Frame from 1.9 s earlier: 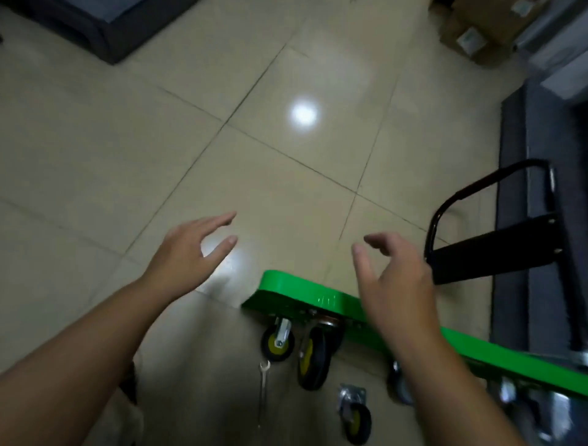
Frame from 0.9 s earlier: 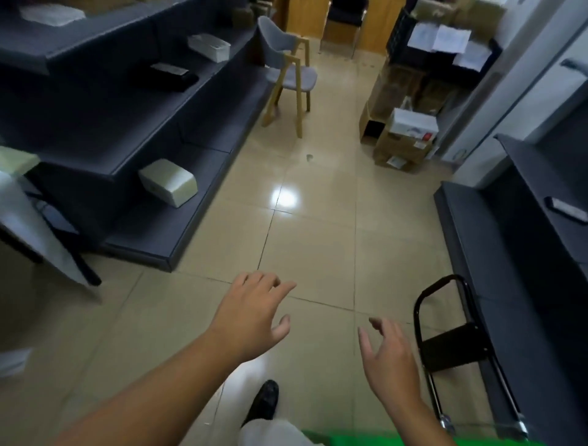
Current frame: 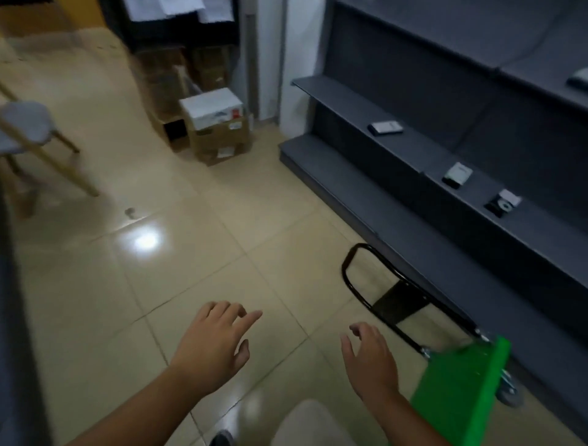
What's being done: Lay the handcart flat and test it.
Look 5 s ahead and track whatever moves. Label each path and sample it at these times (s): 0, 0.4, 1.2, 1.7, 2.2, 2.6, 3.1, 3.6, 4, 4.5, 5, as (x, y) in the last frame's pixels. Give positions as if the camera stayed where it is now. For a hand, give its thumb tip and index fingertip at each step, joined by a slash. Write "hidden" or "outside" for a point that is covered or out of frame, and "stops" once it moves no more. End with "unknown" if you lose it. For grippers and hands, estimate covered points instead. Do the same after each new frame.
green platform handcart with black handle: (450, 394) (450, 394) (450, 394) (412, 324) (459, 380) (464, 402) (420, 385) (340, 320) (272, 256) (235, 195) (201, 158)
left hand: (246, 345)/(255, 321) (326, 258)/(333, 252) (352, 252)/(351, 240) (373, 254)/(370, 252) (435, 296)/(428, 287) (464, 333)/(447, 316) (424, 316)/(411, 311) (313, 252)/(336, 249) (260, 205)/(266, 210) (210, 142)/(224, 159) (193, 118)/(210, 142)
right hand: (344, 334)/(348, 331) (367, 279)/(370, 280) (347, 260)/(352, 263) (335, 257)/(351, 268) (366, 287)/(363, 288) (361, 321)/(358, 325) (357, 352)/(347, 359) (274, 302)/(265, 307) (217, 234)/(217, 244) (195, 155)/(183, 175) (175, 115)/(170, 150)

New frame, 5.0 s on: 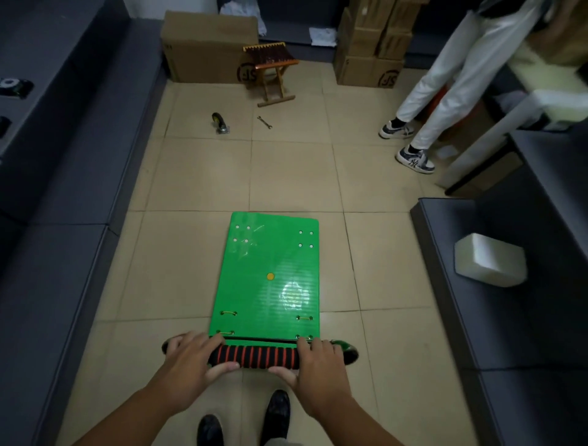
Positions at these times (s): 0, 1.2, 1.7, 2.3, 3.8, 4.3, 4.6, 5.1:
green platform handcart with black handle: (269, 282) (261, 294) (283, 225) (291, 144) (315, 66) (316, 98) (314, 129) (320, 194)
left hand: (236, 366)/(227, 344) (227, 374)/(225, 351) (257, 261)/(248, 259) (286, 145)/(273, 162) (314, 47)/(301, 67) (316, 85)/(300, 102) (318, 120)/(300, 137) (329, 207)/(304, 214)
right hand: (269, 371)/(298, 346) (262, 381)/(295, 367) (286, 270)/(310, 271) (308, 155)/(324, 171) (330, 54)/(341, 76) (332, 97)/(344, 108) (335, 135)/(347, 141) (348, 215)/(361, 215)

